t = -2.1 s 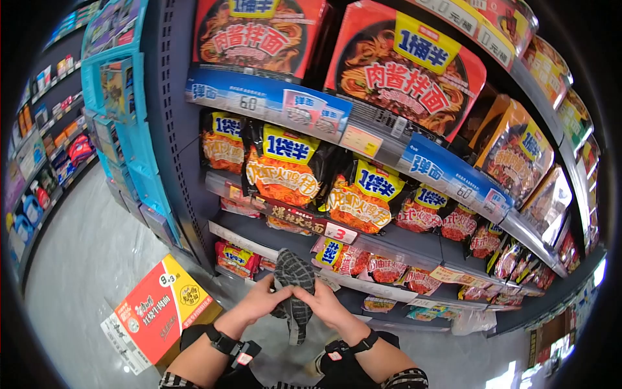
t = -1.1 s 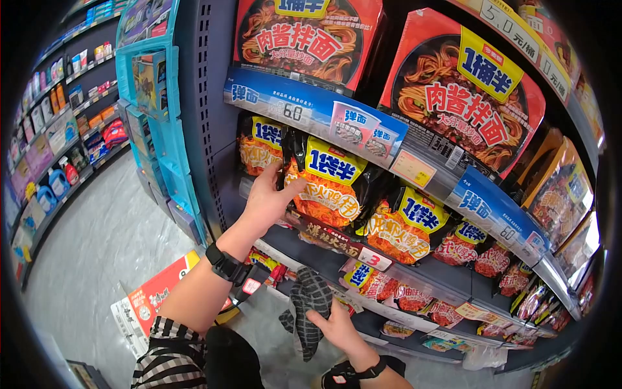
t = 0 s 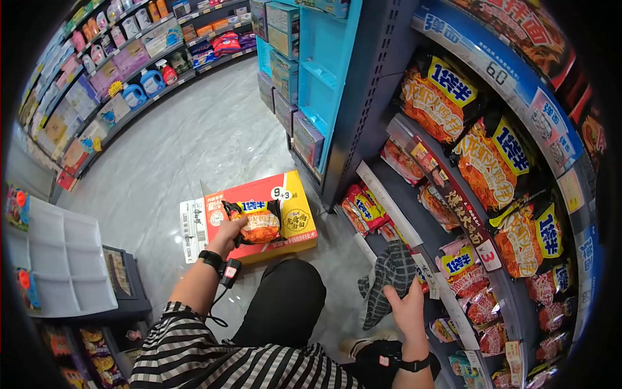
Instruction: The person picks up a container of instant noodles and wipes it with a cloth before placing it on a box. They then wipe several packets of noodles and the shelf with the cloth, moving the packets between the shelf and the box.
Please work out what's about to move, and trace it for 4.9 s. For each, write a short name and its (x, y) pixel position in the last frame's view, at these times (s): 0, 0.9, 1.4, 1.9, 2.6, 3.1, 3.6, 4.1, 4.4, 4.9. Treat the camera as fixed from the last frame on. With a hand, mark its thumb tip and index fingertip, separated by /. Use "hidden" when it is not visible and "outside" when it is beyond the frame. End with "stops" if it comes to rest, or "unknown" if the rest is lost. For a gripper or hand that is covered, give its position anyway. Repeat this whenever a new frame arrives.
dark grey checked cloth: (387, 280) (388, 284) (388, 287) (384, 284) (415, 278) (423, 276) (410, 274) (397, 274) (397, 277) (397, 282)
black and orange noodle packet: (255, 222) (275, 219) (286, 218) stops
black and orange noodle packet: (437, 97) (437, 97) (437, 97) (437, 97) (432, 89) (430, 123) (270, 191) (259, 211) stops
left hand: (246, 216)/(247, 219) (447, 154)/(464, 119) (506, 170)/(523, 131) (495, 173)/(518, 135) (495, 156)/(521, 125) (411, 145)/(439, 116) (261, 181)/(257, 176) (295, 169)/(296, 159) (466, 148)/(459, 104) (490, 168)/(486, 148)
right hand: (385, 287)/(402, 267) (382, 291)/(409, 265) (382, 296)/(407, 271) (378, 296)/(402, 269) (409, 284)/(434, 266) (416, 282)/(440, 265) (404, 283)/(425, 266) (390, 281)/(412, 264) (389, 285)/(418, 265) (388, 293)/(418, 268)

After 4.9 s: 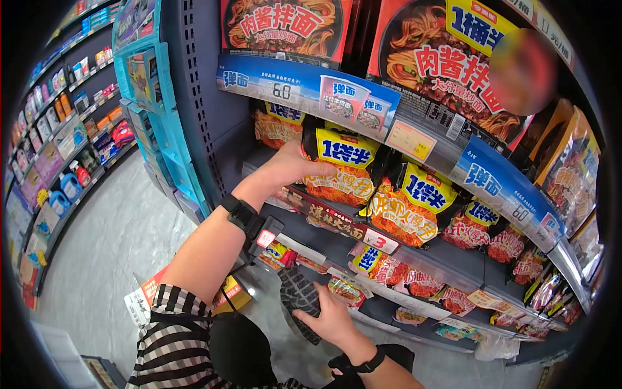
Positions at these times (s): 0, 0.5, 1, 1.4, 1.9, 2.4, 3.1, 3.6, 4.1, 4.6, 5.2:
dark grey checked cloth: (299, 301) (289, 307) (290, 309) (286, 307) (287, 309) (282, 310) (287, 306) (284, 308) (281, 308) (276, 315) (277, 317)
black and orange noodle packet: (340, 167) (320, 160) (168, 245) (148, 303) (153, 311) hidden hidden hidden hidden (153, 313) (153, 313)
black and orange noodle packet: (410, 203) (410, 203) (410, 203) (410, 203) (410, 203) (410, 203) (413, 204) (437, 218) (232, 225) (156, 274) (160, 282)
left hand: (330, 169)/(326, 153) (310, 156)/(290, 120) (155, 242)/(158, 240) (140, 305)/(146, 303) (148, 318)/(155, 316) (210, 231)/(207, 217) (399, 200)/(386, 168) (406, 228)/(409, 176) (215, 233)/(214, 210) (151, 279)/(158, 279) (160, 295)/(147, 294)
right hand: (294, 313)/(315, 282) (286, 318)/(302, 288) (287, 321)/(299, 290) (285, 318)/(297, 287) (284, 320)/(296, 293) (282, 319)/(296, 291) (287, 323)/(300, 291) (285, 325)/(295, 294) (283, 329)/(295, 298) (276, 326)/(284, 296) (278, 328)/(285, 299)

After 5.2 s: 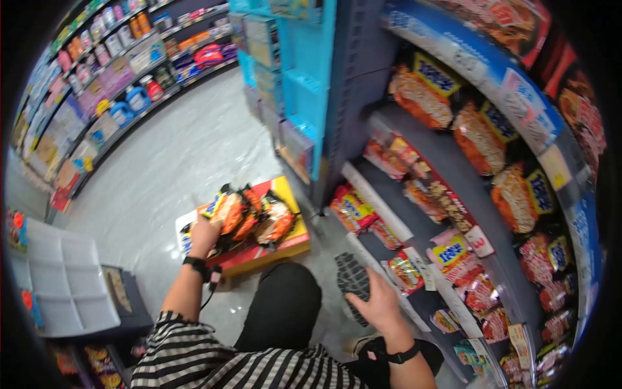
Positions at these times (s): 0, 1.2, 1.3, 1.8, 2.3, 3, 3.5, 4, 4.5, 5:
dark grey checked cloth: (353, 284) (355, 276) (355, 276) (350, 279) (347, 278) (454, 268) (449, 265) (427, 265) (408, 266) (401, 267)
bunch of black and orange noodle packets: (424, 90) (424, 90) (424, 90) (432, 101) (440, 88) (444, 121) (258, 148) (185, 213) (190, 236) (192, 237)
left hand: (219, 223)/(203, 219) (421, 119)/(443, 92) (438, 104)/(458, 76) (426, 105)/(444, 75) (425, 89)/(435, 68) (393, 118)/(432, 84) (245, 171)/(226, 137) (170, 207)/(179, 209) (178, 229)/(183, 233) (179, 230)/(176, 238)
right hand: (349, 296)/(368, 267) (353, 297)/(371, 268) (355, 298)/(373, 269) (351, 301)/(367, 269) (348, 299)/(364, 269) (454, 269)/(478, 256) (447, 274)/(468, 260) (425, 274)/(450, 253) (407, 274)/(428, 251) (399, 274)/(422, 250)

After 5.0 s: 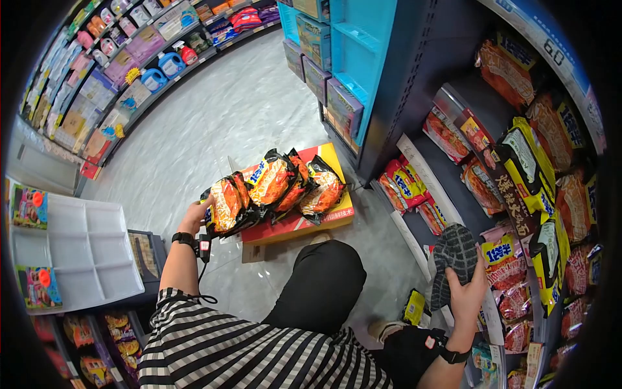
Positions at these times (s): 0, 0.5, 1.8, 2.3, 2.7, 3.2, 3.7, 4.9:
dark grey checked cloth: (453, 263) (451, 271) (387, 311) (391, 314) (429, 309) (453, 309) (455, 295) (437, 299)
bunch of black and orange noodle packets: (227, 204) (239, 209) stops
black, yellow and pink noodle packet: (416, 308) (416, 308) (419, 304) (413, 302) (430, 266) (447, 263) (264, 157) (331, 201)
left hand: (213, 197)/(210, 205) (305, 159)/(309, 141) (450, 272)/(455, 255) (445, 266)/(450, 249) (416, 256)/(433, 247) (432, 275)/(432, 264) (245, 152)/(254, 159) (473, 219)/(483, 199)
right hand: (450, 270)/(476, 247) (449, 275)/(471, 256) (389, 303)/(412, 298) (394, 301)/(402, 301) (432, 312)/(444, 294) (453, 324)/(475, 288) (457, 303)/(471, 277) (435, 303)/(452, 278)

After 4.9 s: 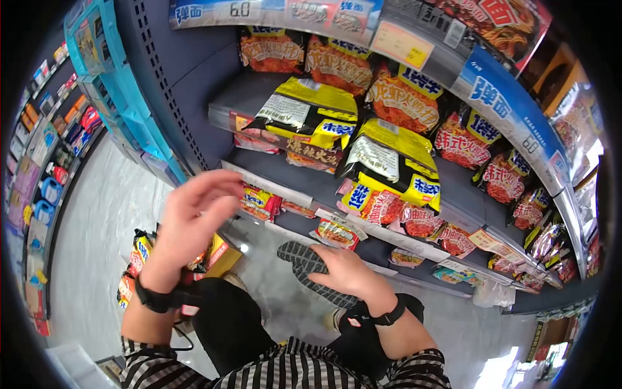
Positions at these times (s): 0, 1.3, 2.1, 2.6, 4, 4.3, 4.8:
dark grey checked cloth: (313, 272) (309, 276) (303, 275) (304, 276) (312, 255) (303, 259) (304, 264)
black, yellow and orange noodle packet: (306, 114) (306, 114) (327, 95) (338, 110) (113, 245) (109, 292) (111, 294)
black, yellow and orange noodle packet: (391, 163) (322, 105) (320, 116) (338, 128) (110, 259) (100, 289) (102, 290)
left hand: (232, 201)/(238, 178) (280, 91)/(291, 107) (302, 82)/(298, 96) (305, 111)/(289, 100) (128, 265)/(134, 253) (113, 299)/(119, 294) (122, 296)/(125, 296)
right hand: (313, 276)/(315, 248) (310, 285)/(311, 260) (307, 283)/(308, 258) (307, 284)/(305, 254) (315, 261)/(319, 227) (305, 265)/(309, 230) (306, 268)/(309, 236)

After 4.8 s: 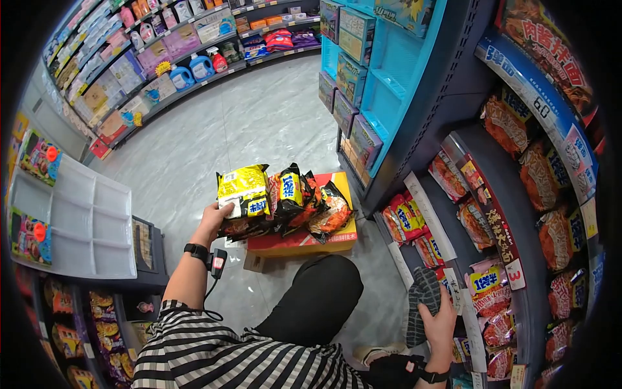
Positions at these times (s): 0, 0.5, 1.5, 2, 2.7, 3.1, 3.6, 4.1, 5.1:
dark grey checked cloth: (423, 303) (426, 305) (418, 292) (418, 297) (421, 298) (414, 303) (410, 304) stops
black, yellow and orange noodle packet: (244, 201) (262, 210) (262, 210) (262, 210) (262, 210) (262, 210) (262, 210) (262, 210) hidden
black, yellow and orange noodle packet: (243, 194) (266, 201) (266, 201) (266, 201) (266, 201) (266, 201) (266, 201) (266, 201) hidden
bunch of black and orange noodle packets: (506, 123) (506, 123) (507, 133) (509, 130) (506, 151) (377, 137) (248, 155) (233, 180) (243, 182)
left hand: (232, 203)/(232, 204) (216, 178)/(200, 173) (518, 125)/(523, 106) (509, 133)/(513, 117) (489, 147)/(514, 134) (367, 148)/(362, 124) (231, 148)/(240, 152) (221, 173)/(224, 183) (220, 157)/(204, 145)
right hand: (423, 308)/(443, 286) (423, 309)/(446, 288) (414, 311)/(432, 285) (414, 311)/(432, 285) (418, 311)/(437, 286) (412, 311)/(430, 287) (408, 310)/(427, 285) (406, 310)/(422, 286) (403, 314)/(423, 290)

